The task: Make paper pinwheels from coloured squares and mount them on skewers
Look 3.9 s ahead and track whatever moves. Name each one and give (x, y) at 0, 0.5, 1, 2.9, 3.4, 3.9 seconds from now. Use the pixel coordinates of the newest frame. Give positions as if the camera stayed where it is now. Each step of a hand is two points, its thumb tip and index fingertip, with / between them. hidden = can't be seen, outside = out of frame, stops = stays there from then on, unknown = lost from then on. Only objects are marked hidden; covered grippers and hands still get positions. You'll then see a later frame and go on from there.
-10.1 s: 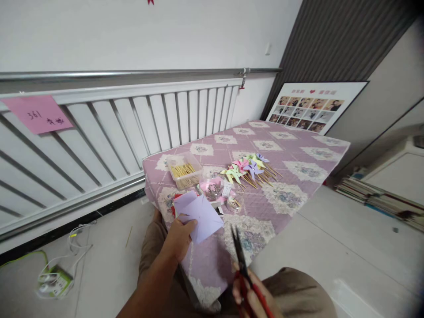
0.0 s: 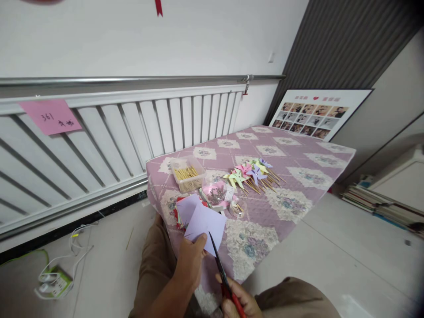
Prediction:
lavender paper square: (206, 228) (203, 229) (199, 230) (226, 217) (229, 220) (233, 222)
red-handled scissors: hidden hidden hidden (254, 265) (247, 270) (249, 272)

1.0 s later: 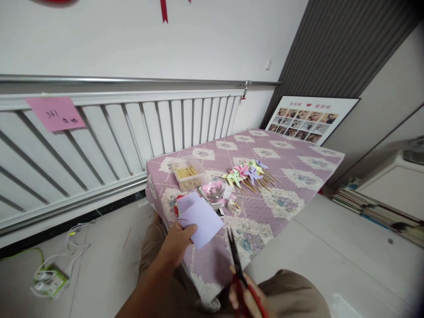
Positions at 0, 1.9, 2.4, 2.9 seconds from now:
lavender paper square: (201, 222) (225, 212) (228, 214) (231, 217)
left hand: (200, 224)/(201, 220) (225, 214)/(223, 215) unknown

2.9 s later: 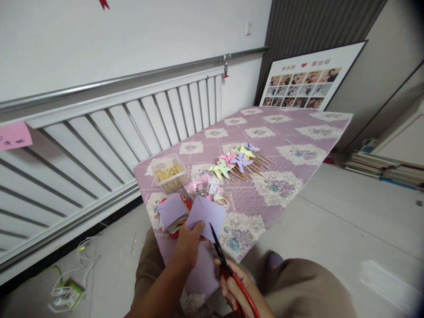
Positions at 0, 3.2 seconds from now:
lavender paper square: (206, 218) (193, 253)
red-handled scissors: (225, 267) (220, 249)
left hand: (204, 222)/(204, 224) (185, 241)/(192, 235)
right hand: (227, 276)/(214, 261) (205, 253)/(210, 235)

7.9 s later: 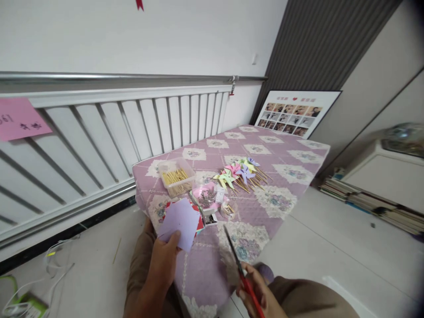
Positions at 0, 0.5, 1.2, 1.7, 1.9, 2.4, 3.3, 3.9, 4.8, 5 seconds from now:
lavender paper square: (180, 225) (210, 258) (211, 260) (207, 251) (206, 248) (206, 243) stops
red-handled scissors: (242, 276) (260, 231) (252, 221) stops
left hand: (182, 230)/(183, 235) (209, 258)/(206, 258) (209, 259)/(206, 261) unknown
right hand: (238, 286)/(235, 264) (259, 235)/(259, 225) (254, 227)/(252, 217) (246, 235)/(246, 226) (234, 250)/(234, 250) (215, 264)/(213, 257) (214, 261)/(213, 254) (213, 257)/(212, 263) (211, 252)/(212, 262) (211, 252)/(211, 263)

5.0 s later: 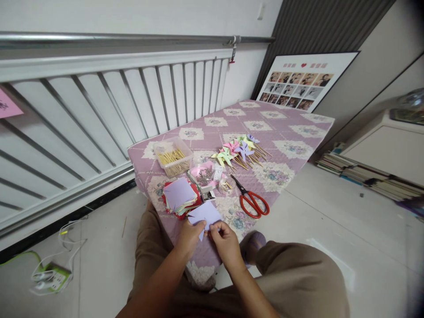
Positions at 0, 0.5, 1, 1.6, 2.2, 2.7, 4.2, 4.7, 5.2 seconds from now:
lavender paper square: (205, 217) (208, 227) (210, 231) (213, 224) (210, 220) (209, 221) (202, 218) stops
left hand: (207, 221)/(206, 218) (207, 229)/(207, 224) (203, 232)/(206, 226) (204, 225)/(204, 221) (212, 222)/(210, 218) (212, 221)/(209, 219) (207, 218)/(204, 216) (207, 222)/(206, 223) (207, 222)/(206, 226)
right hand: (210, 225)/(210, 233) (222, 223)/(220, 219) (210, 231)/(212, 216) (212, 223)/(215, 213) (211, 219)/(213, 211) (211, 218)/(213, 212) (212, 234)/(208, 232) (212, 226)/(213, 234) (212, 226)/(213, 236)

